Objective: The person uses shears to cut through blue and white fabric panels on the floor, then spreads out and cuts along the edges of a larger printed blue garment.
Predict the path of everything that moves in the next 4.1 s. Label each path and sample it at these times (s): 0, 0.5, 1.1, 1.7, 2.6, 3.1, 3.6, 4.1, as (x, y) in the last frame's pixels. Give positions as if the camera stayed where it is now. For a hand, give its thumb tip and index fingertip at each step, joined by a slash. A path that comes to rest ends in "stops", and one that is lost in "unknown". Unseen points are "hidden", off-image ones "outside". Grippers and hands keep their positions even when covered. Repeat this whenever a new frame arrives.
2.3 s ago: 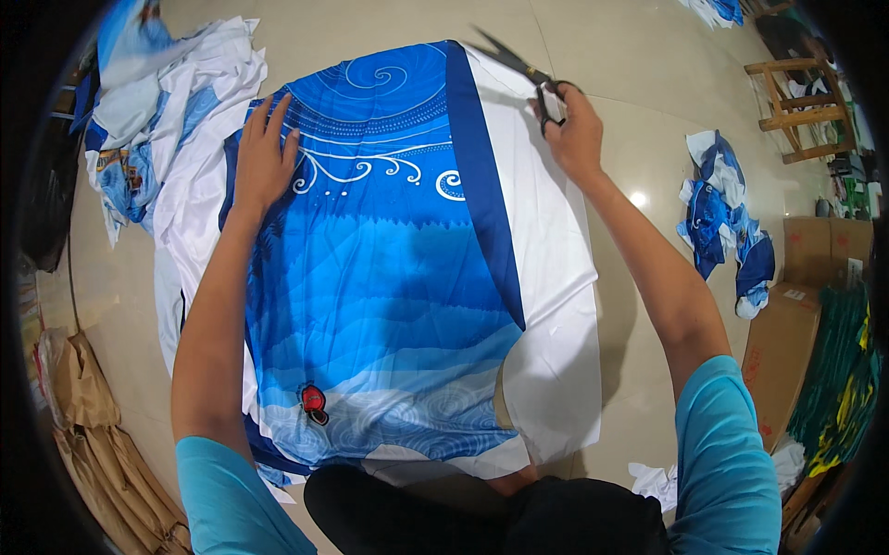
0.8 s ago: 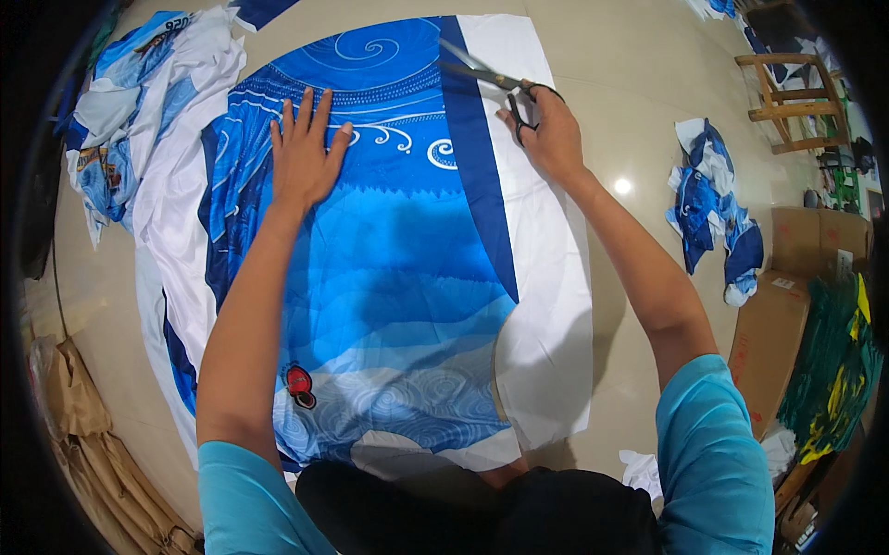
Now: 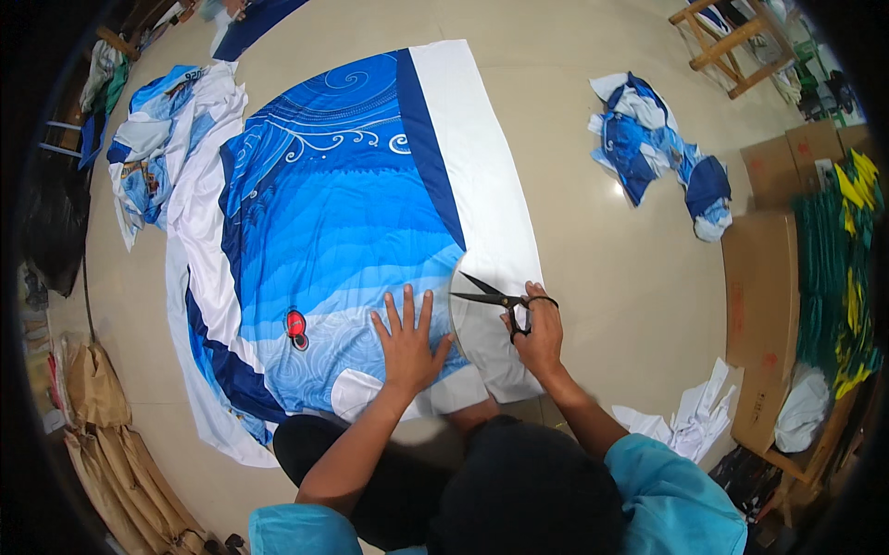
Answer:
black shears: (508, 301) (526, 322) (500, 350) (492, 341) (492, 324) (491, 324) (491, 324) (490, 313)
blue printed garment fabric: (347, 236) (356, 256) stops
left hand: (449, 337)/(426, 293) (460, 365)/(433, 323) (456, 324)/(451, 311) stops
right hand: (507, 315)/(528, 295) (525, 336)/(545, 317) (493, 372)/(503, 391) (483, 365)/(497, 385) (481, 346)/(493, 367) (481, 347)/(489, 365) (481, 349)/(491, 366) (478, 336)/(491, 353)

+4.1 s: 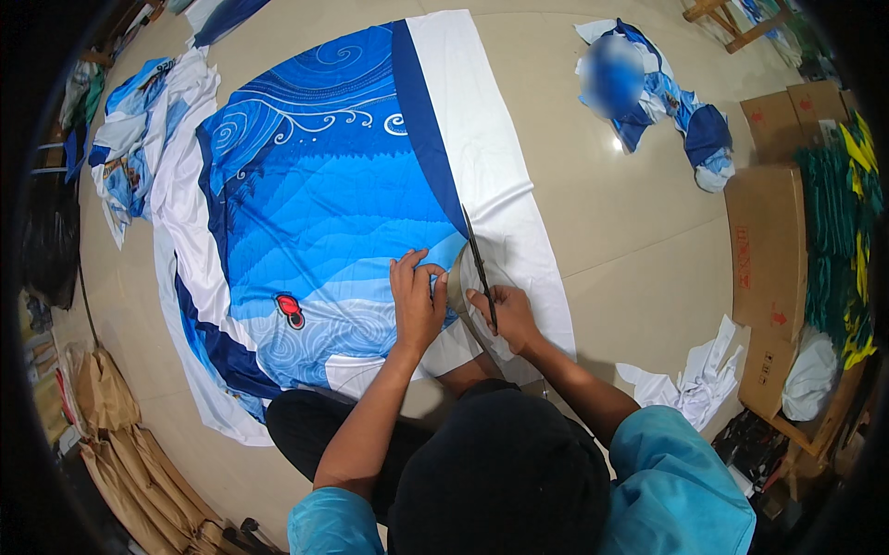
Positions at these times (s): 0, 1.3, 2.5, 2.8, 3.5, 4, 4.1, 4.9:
black shears: (481, 269) (477, 258) (476, 250) (476, 248) (475, 247) (470, 233) stops
right hand: (469, 294)/(484, 311) (464, 279)/(476, 298) (461, 270)/(479, 285) (460, 269)/(478, 284) (459, 267)/(478, 283) (458, 254)/(470, 273) stops

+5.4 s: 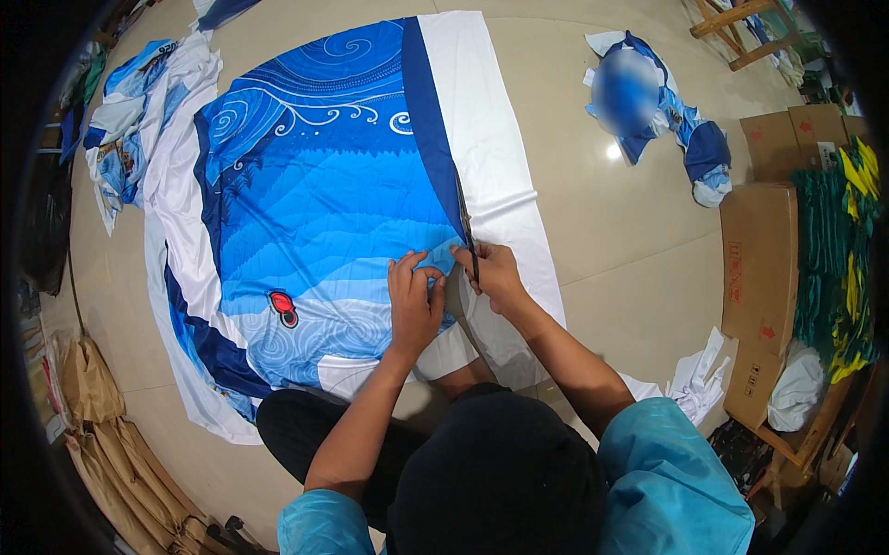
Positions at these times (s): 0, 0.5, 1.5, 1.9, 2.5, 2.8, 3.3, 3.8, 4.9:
black shears: (468, 225) (466, 213) (463, 204) (462, 194) (462, 190) (461, 186) (459, 181) (457, 170) (455, 159)
right hand: (451, 248)/(467, 264) (449, 231)/(468, 254) (446, 221)/(466, 244) (445, 212)/(465, 236) (445, 208)/(464, 230) (443, 205)/(462, 223) (442, 196)/(459, 216) (440, 186)/(460, 205) (437, 174)/(453, 192)

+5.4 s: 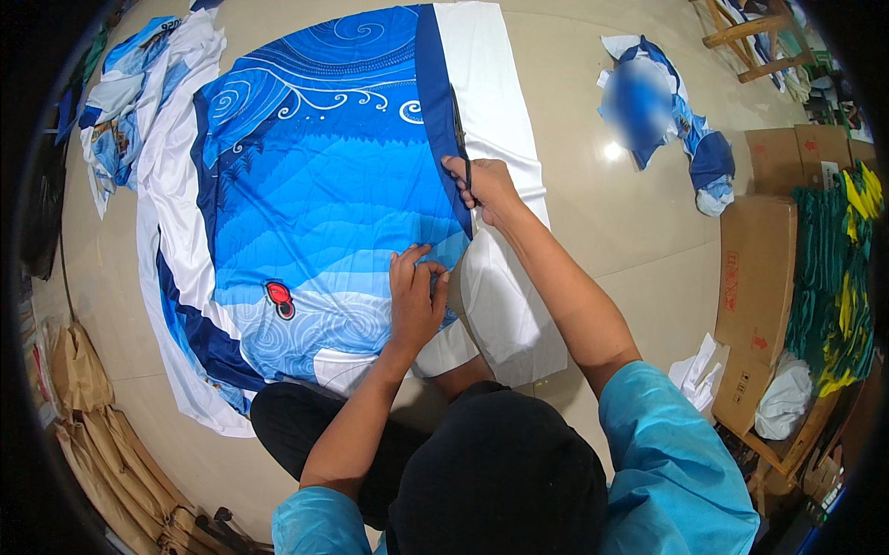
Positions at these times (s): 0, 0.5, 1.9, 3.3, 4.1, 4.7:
black shears: (463, 146) (462, 131) (460, 118) (456, 101) (453, 83) (453, 75)
right hand: (443, 160)/(457, 178) (444, 147)/(456, 165) (440, 132)/(452, 146) (434, 111)/(446, 125) (434, 96)/(447, 110) (433, 87)/(447, 101)

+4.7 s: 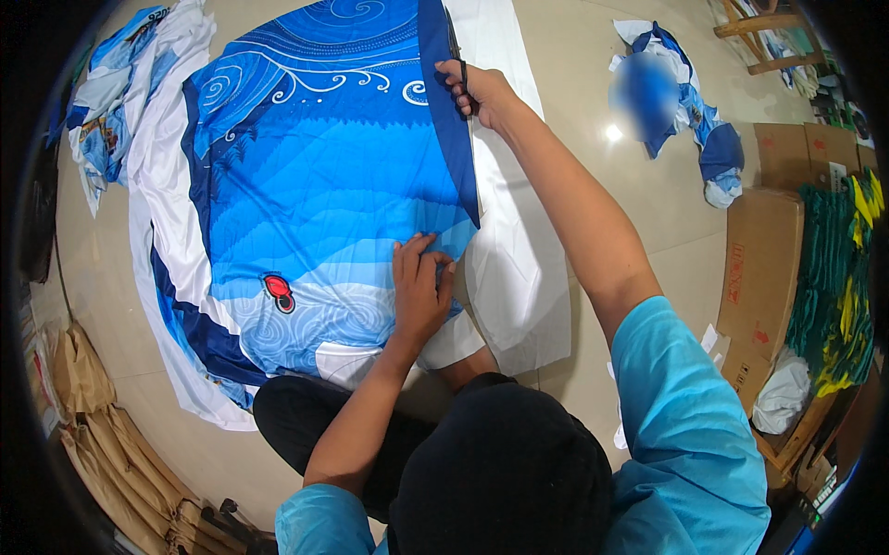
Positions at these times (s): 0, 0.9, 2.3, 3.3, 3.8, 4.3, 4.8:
black shears: (458, 55) (457, 51) (456, 42) (453, 36) stops
left hand: (447, 267)/(443, 260) (503, 270)/(503, 226) (506, 285)/(506, 242) unknown
right hand: (436, 68)/(451, 83) (433, 61)/(450, 76) (432, 52)/(446, 64) (428, 44)/(443, 56) (428, 42)/(442, 52) (427, 34)/(441, 45) (427, 29)/(440, 38)

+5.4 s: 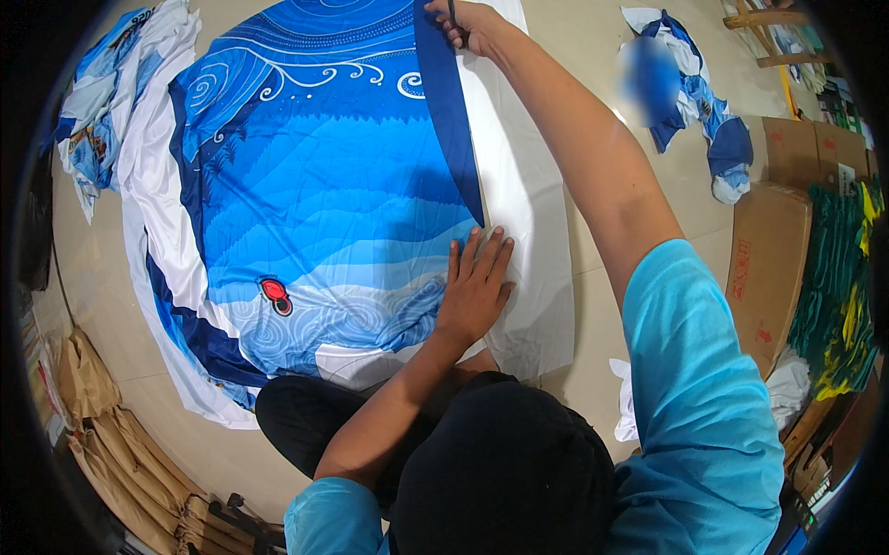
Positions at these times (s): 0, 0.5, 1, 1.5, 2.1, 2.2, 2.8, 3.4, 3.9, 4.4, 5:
black shears: (453, 17) (452, 14) (455, 15) (496, 62) (636, 327) (670, 347) (483, 175) (523, 51) (531, 19) (558, 33) (563, 133)
blue printed garment fabric: (331, 191) (331, 191) (331, 191) (331, 191) (328, 190) (325, 191) (339, 203) (388, 178) (404, 142) (418, 121) (410, 125)
white fabric strip: (517, 185) (517, 185) (517, 185) (528, 214) (611, 342) (642, 357) (631, 401) stops
right hand: (424, 9)/(436, 18) (422, 7)/(434, 15) (423, 6)/(433, 14) (484, 102)/(521, 104) (617, 358)/(636, 346) (646, 371)/(664, 367) (472, 215)/(502, 186) (516, 82)/(545, 60) (505, 49)/(550, 32) (544, 62)/(573, 35) (548, 164)/(583, 144)

